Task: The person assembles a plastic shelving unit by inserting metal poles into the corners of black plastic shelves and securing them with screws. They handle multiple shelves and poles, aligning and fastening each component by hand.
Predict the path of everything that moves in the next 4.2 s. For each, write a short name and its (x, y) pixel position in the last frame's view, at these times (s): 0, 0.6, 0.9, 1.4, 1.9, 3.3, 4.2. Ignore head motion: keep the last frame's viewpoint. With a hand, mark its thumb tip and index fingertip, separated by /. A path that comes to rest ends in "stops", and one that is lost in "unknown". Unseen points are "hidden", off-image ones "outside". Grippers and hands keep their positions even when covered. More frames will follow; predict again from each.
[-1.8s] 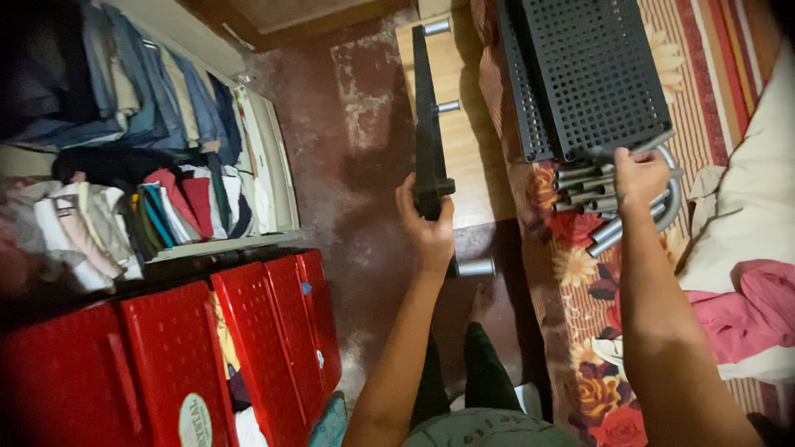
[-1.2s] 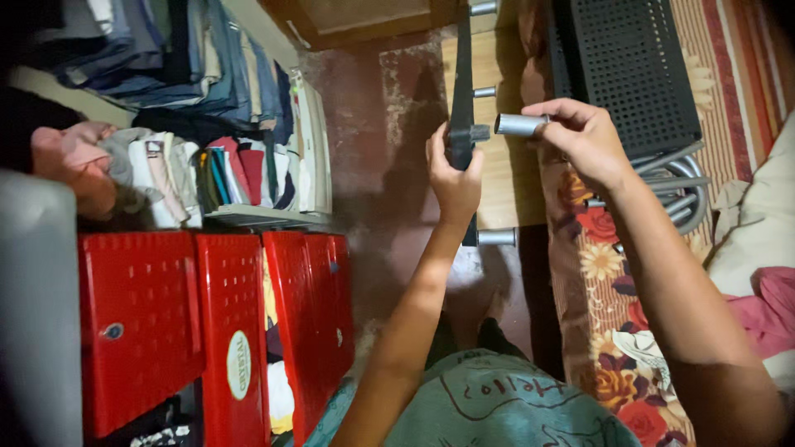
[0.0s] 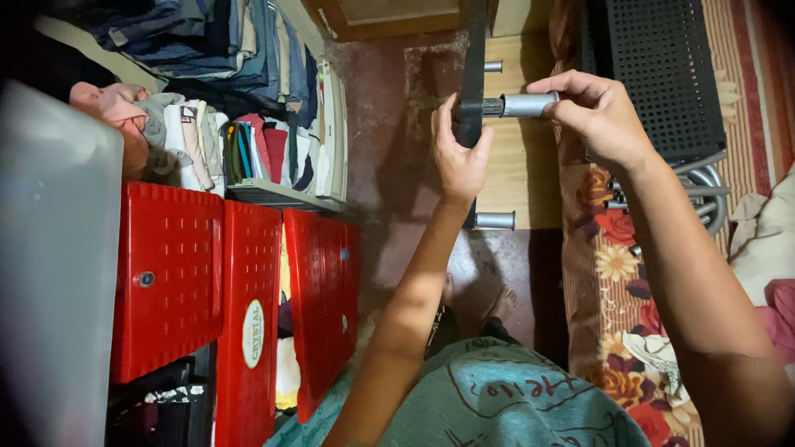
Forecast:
short silver tube leg: (530, 106) (521, 108) (525, 112) (522, 108) (520, 111) (523, 109) (515, 112)
right hand: (552, 107)/(534, 91) (542, 120)/(528, 94) (511, 134)/(510, 119) (511, 135)/(498, 107) (517, 122)/(515, 100) (519, 110)/(517, 122) (513, 136)/(514, 130)

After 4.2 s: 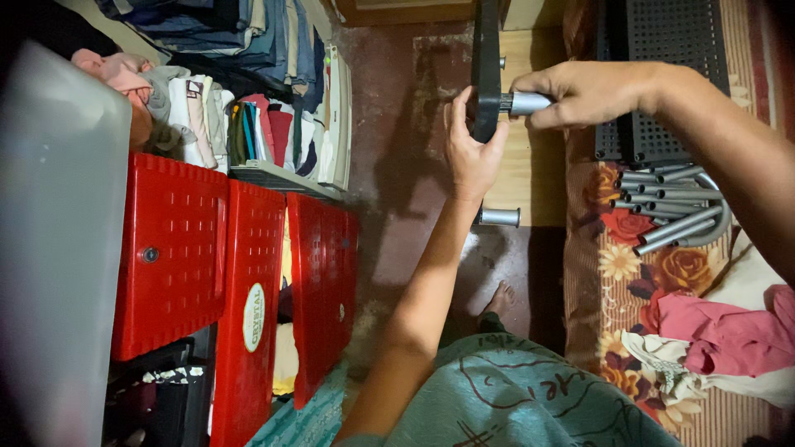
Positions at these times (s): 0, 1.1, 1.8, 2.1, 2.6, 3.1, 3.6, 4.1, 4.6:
left hand: (503, 121)/(473, 84) (498, 126)/(468, 90) (497, 121)/(470, 84) (499, 121)/(471, 84) (492, 120)/(466, 84) (497, 119)/(469, 83) (493, 123)/(464, 86) (490, 123)/(461, 90) (493, 138)/(474, 96)
right hand: (531, 128)/(531, 121) (529, 126)/(528, 101) (528, 114)/(524, 116) (527, 118)/(520, 118) (518, 123)/(511, 94) (516, 113)/(520, 132) (511, 137)/(523, 124) (515, 133)/(515, 123) (524, 147)/(560, 140)

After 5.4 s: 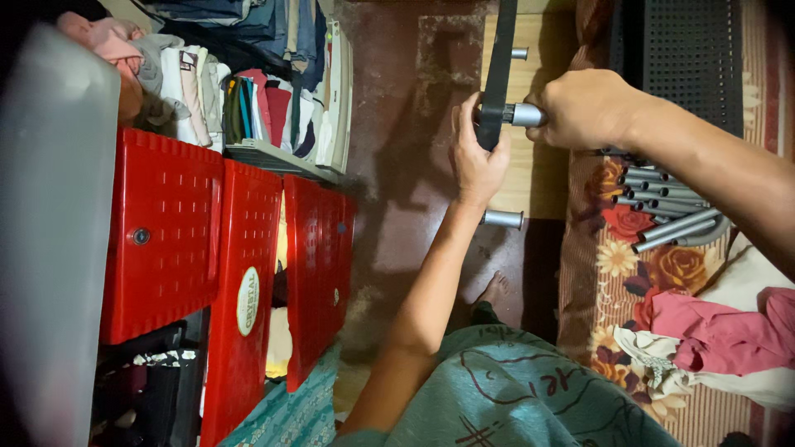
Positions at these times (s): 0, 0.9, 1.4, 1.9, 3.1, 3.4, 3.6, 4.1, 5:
black perforated plastic shelf with legs: (498, 75) (492, 71) (503, 70) (502, 68) (498, 59) (505, 59) (509, 63) stops
short silver tube leg: (532, 115) (527, 109) (538, 113) (530, 105) (529, 82) (540, 92) (538, 97) (528, 95) (527, 106)
left hand: (502, 125)/(479, 90) (497, 125)/(473, 89) (513, 123)/(488, 85) (508, 118)/(486, 81) (509, 96)/(484, 58) (510, 107)/(486, 66) (516, 109)/(492, 68) (510, 104)/(486, 68) (508, 115)/(489, 78)
right hand: (535, 137)/(544, 124) (527, 135)/(546, 123) (527, 141)/(562, 142) (523, 128)/(555, 119) (531, 95)/(552, 88) (531, 124)/(541, 123) (532, 126)/(554, 124) (527, 111)/(542, 101) (531, 116)/(543, 111)

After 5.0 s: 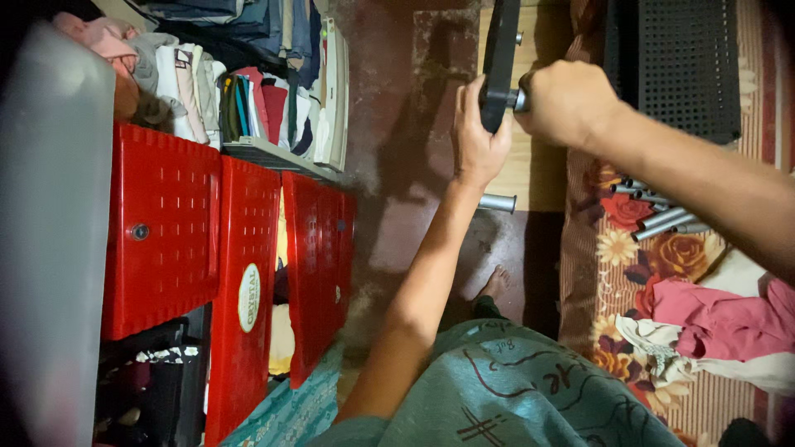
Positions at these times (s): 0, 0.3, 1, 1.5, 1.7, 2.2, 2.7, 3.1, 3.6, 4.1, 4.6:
black perforated plastic shelf with legs: (501, 62) (498, 66) (491, 62) (479, 72) (483, 75) (478, 110) (506, 134) (502, 124) (508, 124) (505, 123) (508, 144)
short silver tube leg: (523, 101) (512, 99) (515, 107) (514, 95) (525, 107) (512, 119) (481, 37) (497, 78) (507, 74) (496, 78) (509, 62)
left hand: (505, 110)/(484, 73) (497, 107)/(478, 72) (494, 113)/(477, 75) (475, 104)/(455, 69) (478, 109)/(469, 69) (479, 94)/(481, 33) (480, 69)/(461, 43) (499, 94)/(484, 71) (504, 76)/(491, 77) (505, 90)/(494, 87) (505, 72)/(492, 66)
right hand: (527, 111)/(539, 106) (521, 103)/(532, 91) (520, 116)/(536, 115) (530, 48)/(513, 62) (532, 70)/(508, 22) (529, 94)/(518, 74) (513, 82)/(519, 50) (511, 83)/(518, 66) (529, 83)/(537, 48) (522, 86)/(528, 56) (516, 70)/(535, 26)

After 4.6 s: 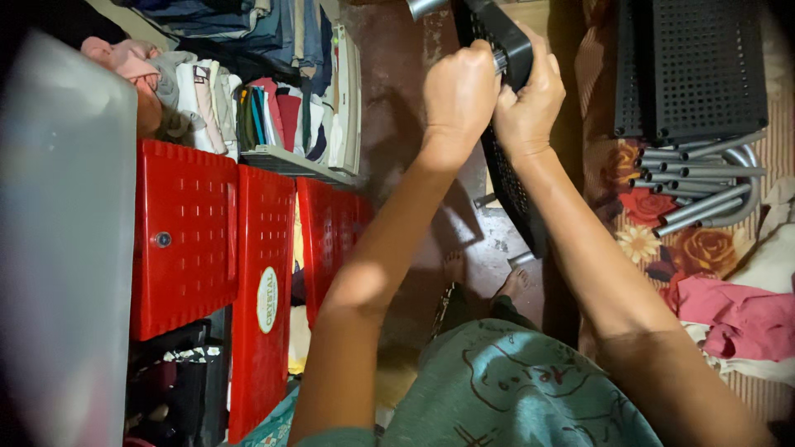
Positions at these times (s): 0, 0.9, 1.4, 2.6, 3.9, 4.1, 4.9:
black perforated plastic shelf with legs: (499, 143) (508, 152) (506, 140) (511, 153) (506, 93) (545, 83) (533, 121)
short silver tube leg: (497, 61) (506, 64) (495, 79) (506, 86) (508, 118) (519, 147) (540, 173)
left hand: (493, 71)/(480, 65) (502, 78)/(488, 58) (495, 84)/(483, 85) (506, 91)/(495, 90) (518, 152)/(486, 148) (518, 191)/(495, 185) (545, 199)/(523, 201)
right hand: (502, 69)/(517, 24) (516, 76)/(525, 30) (517, 83)/(515, 32) (514, 92)/(522, 49) (571, 93)/(533, 65) outside (496, 25)/(482, 47)

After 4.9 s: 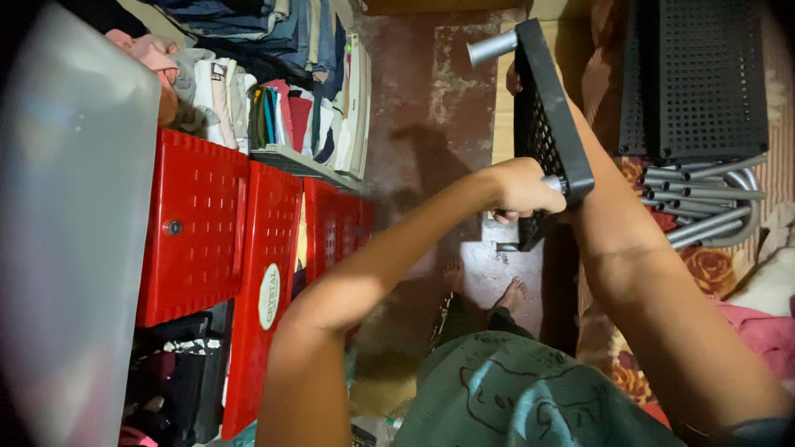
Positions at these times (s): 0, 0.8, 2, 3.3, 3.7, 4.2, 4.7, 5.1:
black perforated plastic shelf with legs: (544, 134) (515, 104) (497, 163) (479, 108) (459, 98) (477, 114) (491, 83) (495, 86)
short silver tube leg: (550, 185) (538, 107) (502, 108) (498, 120) (507, 134) (515, 142) (534, 147) (553, 133)
left hand: (555, 210)/(533, 211) (545, 133)/(522, 135) (506, 128)/(489, 123) (516, 135)/(503, 145) (494, 77)/(515, 118) (457, 102)/(464, 107) (478, 119)/(484, 111) (498, 156)/(508, 186)
right hand: (511, 41)/(496, 62) (525, 143)/(548, 108) (502, 120)/(515, 96) (504, 121)/(518, 99) (526, 101)/(513, 79) (524, 103)/(508, 78) (504, 161)/(517, 168) (531, 155)/(538, 165)

